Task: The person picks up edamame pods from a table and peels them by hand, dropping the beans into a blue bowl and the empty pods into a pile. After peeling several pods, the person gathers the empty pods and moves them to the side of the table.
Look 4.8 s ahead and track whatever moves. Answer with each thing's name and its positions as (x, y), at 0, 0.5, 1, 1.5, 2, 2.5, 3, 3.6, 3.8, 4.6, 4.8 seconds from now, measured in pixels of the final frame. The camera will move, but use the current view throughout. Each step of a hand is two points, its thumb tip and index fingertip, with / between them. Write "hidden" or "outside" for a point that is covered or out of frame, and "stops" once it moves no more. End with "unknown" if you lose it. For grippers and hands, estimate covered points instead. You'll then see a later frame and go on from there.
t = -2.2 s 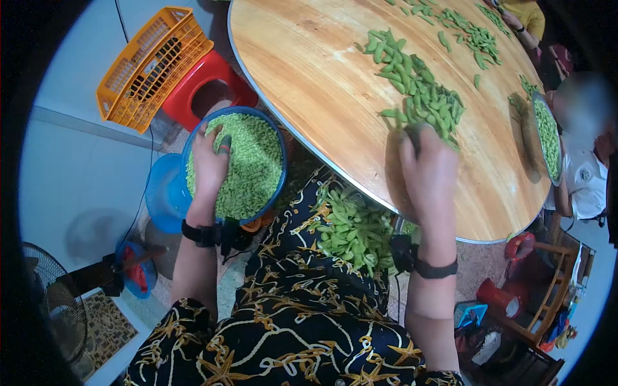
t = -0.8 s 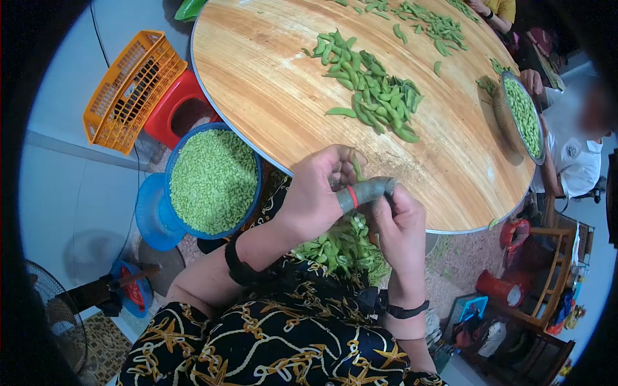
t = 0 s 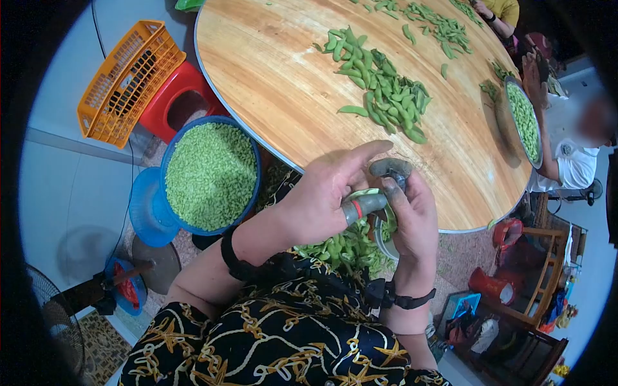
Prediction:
green edamame pod: (379, 201) (378, 221) hidden hidden hidden hidden hidden hidden hidden hidden hidden
slender green edamame pod: (353, 110) (353, 110) (353, 110) (371, 179) (366, 170) (369, 181) (372, 183) (371, 201) (383, 212) (379, 201) hidden
handful of shelled beans: hidden hidden hidden (337, 169) (336, 167) (352, 183) hidden hidden hidden hidden (215, 154)
left hand: (379, 201)/(385, 145) (371, 219)/(379, 175) (312, 130)/(324, 128) (371, 186)/(373, 169) (375, 171)/(364, 167) (392, 202)/(376, 192) (373, 189)/(383, 180) (367, 199)/(382, 171) (370, 202)/(386, 184) (358, 200)/(370, 195) (214, 130)/(224, 119)
right hand: (382, 184)/(378, 168) (378, 188)/(377, 171) (374, 139)/(373, 122) (375, 175)/(367, 173) (392, 196)/(368, 200) (380, 204)/(373, 204) (376, 202)/(369, 202) (383, 190)/(378, 188) (397, 186)/(388, 188) (397, 194)/(391, 191) (400, 142)/(411, 141)

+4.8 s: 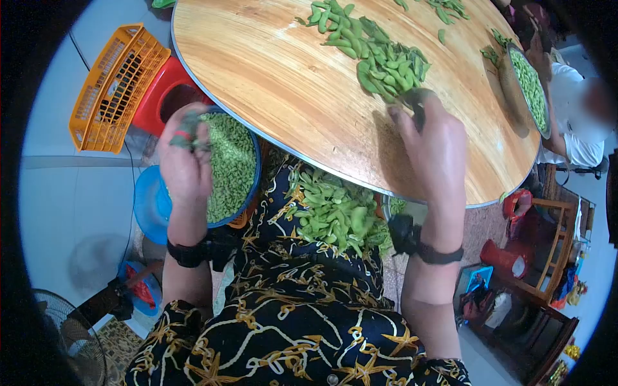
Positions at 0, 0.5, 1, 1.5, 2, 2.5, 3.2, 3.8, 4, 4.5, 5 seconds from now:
long green edamame pod: hidden (381, 92) (401, 141) (372, 130) (373, 142) (378, 156) (370, 177) hidden hidden hidden hidden
green edamame pod: hidden hidden (412, 104) (412, 104) (412, 104) (412, 104) (412, 104) (410, 115) (400, 127) (399, 147) (397, 138)
handful of shelled beans: hidden hidden hidden hidden hidden hidden (349, 139) (362, 129) (365, 125) (365, 132) (365, 140)
left hand: (196, 121)/(206, 109) (332, 207)/(340, 204) (373, 220)/(384, 200) (384, 142)/(376, 141) (384, 159)/(378, 143) (377, 161)/(394, 115) (368, 147)/(372, 143) (390, 133)/(393, 118) (398, 130)/(398, 120) (392, 152)/(394, 150) (392, 155)/(397, 133)
right hand: (400, 112)/(412, 110) (394, 113)/(405, 120) (416, 158)/(405, 165) (398, 165)/(378, 175) (391, 157)/(380, 156) (398, 138)/(386, 141) (402, 166)/(391, 167) (416, 136)/(421, 135) (416, 154)/(402, 161) (408, 160)/(396, 167) (409, 158)/(401, 160)

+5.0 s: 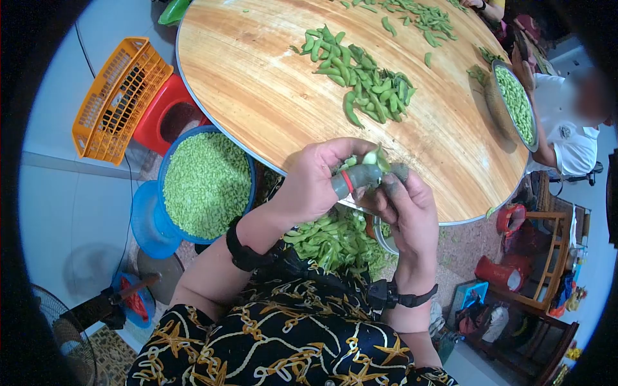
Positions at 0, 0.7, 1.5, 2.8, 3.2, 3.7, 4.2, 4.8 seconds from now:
green edamame pod: (378, 161) (385, 206) (371, 174) hidden hidden hidden hidden hidden
large curved edamame pod: (350, 108) (350, 108) (350, 108) (350, 108) (348, 156) (354, 166) (353, 165) (356, 169)
handful of shelled beans: (348, 163) (340, 170) (332, 177) (306, 164) (312, 165) (319, 165) (321, 170) hidden
left hand: (372, 176)/(377, 156) (361, 203)/(392, 188) (359, 179)/(364, 161) (326, 168)/(333, 151) (338, 177)/(350, 151) (355, 163)/(355, 155) (354, 165)/(349, 160) (364, 170)/(363, 174)
right hand: (389, 178)/(382, 181) (388, 170)/(380, 157) (379, 184)/(379, 182) (360, 127)/(366, 125) (361, 165)/(362, 166) (383, 181)/(359, 186) (369, 188)/(352, 193) (388, 176)/(366, 191)

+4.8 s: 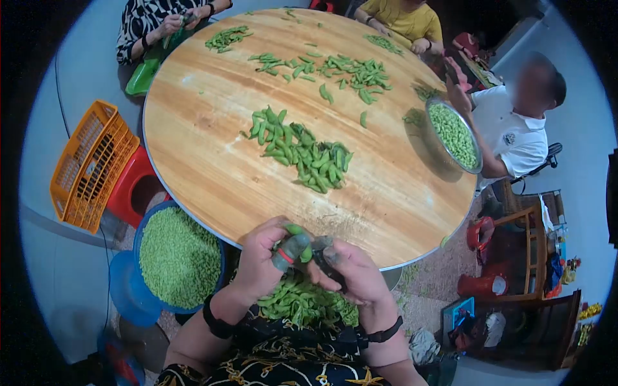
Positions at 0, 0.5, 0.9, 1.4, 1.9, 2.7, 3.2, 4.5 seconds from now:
large curved edamame pod: (303, 241) (294, 232) (300, 237) (312, 236) (306, 239) (297, 236) (304, 234) (316, 237)
handful of shelled beans: hidden hidden hidden hidden hidden (270, 245) (286, 248) (296, 252)
left hand: (308, 242)/(309, 244) (296, 234)/(299, 237) (304, 243)/(304, 243) (309, 253)/(299, 213) (300, 233)/(306, 233) (298, 235)/(295, 242) (318, 250)/(305, 242) (318, 249)/(312, 230)
right hand: (328, 244)/(312, 258) (311, 250)/(306, 267) (320, 256)/(309, 266) (325, 244)/(316, 255) (313, 252)/(308, 251) (312, 256)/(304, 264) (317, 255)/(312, 249) (325, 254)/(328, 254)

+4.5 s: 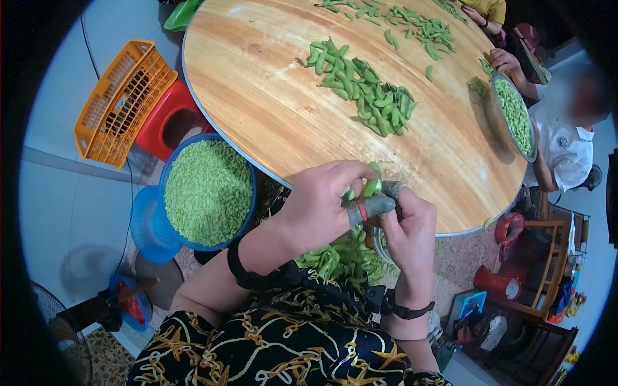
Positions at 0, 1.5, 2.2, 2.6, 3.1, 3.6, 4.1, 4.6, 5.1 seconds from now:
large curved edamame pod: (373, 181) (357, 203) hidden hidden hidden hidden hidden hidden hidden
small bunch of edamame pods: hidden hidden hidden hidden hidden hidden hidden (389, 117) (375, 136)
handful of shelled beans: (348, 194) (335, 191) (313, 166) (288, 166) (254, 159) (258, 188) (197, 191) hidden hidden
left hand: (374, 195)/(372, 172) (362, 205)/(362, 195) (312, 125)/(336, 145) (293, 137)/(305, 130) (220, 121)/(265, 122) (236, 136)/(280, 148) (196, 170)/(211, 164) (170, 153)/(170, 144) (357, 174)/(362, 150)
right hand: (378, 204)/(381, 204) (377, 207)/(365, 215) (366, 236)/(365, 225) (420, 188)/(420, 182) (310, 162)/(319, 157) (268, 169)/(269, 153) (283, 183)/(284, 174) (385, 128)/(403, 121) (398, 154)/(402, 147)

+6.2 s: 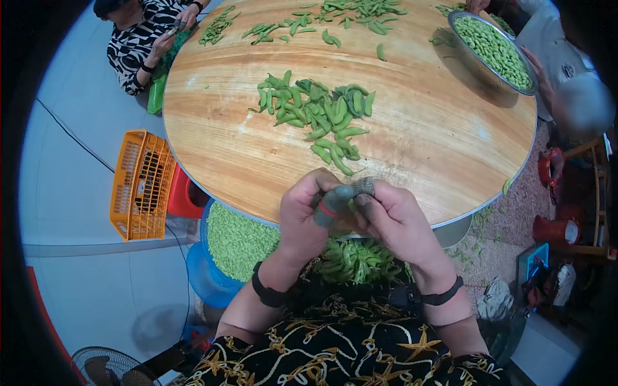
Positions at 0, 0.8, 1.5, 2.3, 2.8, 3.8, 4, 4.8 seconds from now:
green edamame pod: (342, 164) (342, 164) (323, 192) (328, 185) (338, 184) (335, 176) (338, 194) (335, 174)
left hand: (341, 190)/(337, 193) (316, 229)/(329, 218) (317, 193)/(320, 193) (335, 201)/(323, 193) (330, 208)/(328, 173) (328, 191)/(335, 167) (322, 193)/(314, 166) (319, 183)/(318, 166)
right hand: (362, 200)/(361, 216) (349, 189)/(359, 184) (344, 211)/(340, 231) (343, 202)/(337, 200) (340, 193)/(340, 186) (335, 188)/(334, 190) (340, 182)/(336, 184) (334, 147)/(328, 141)

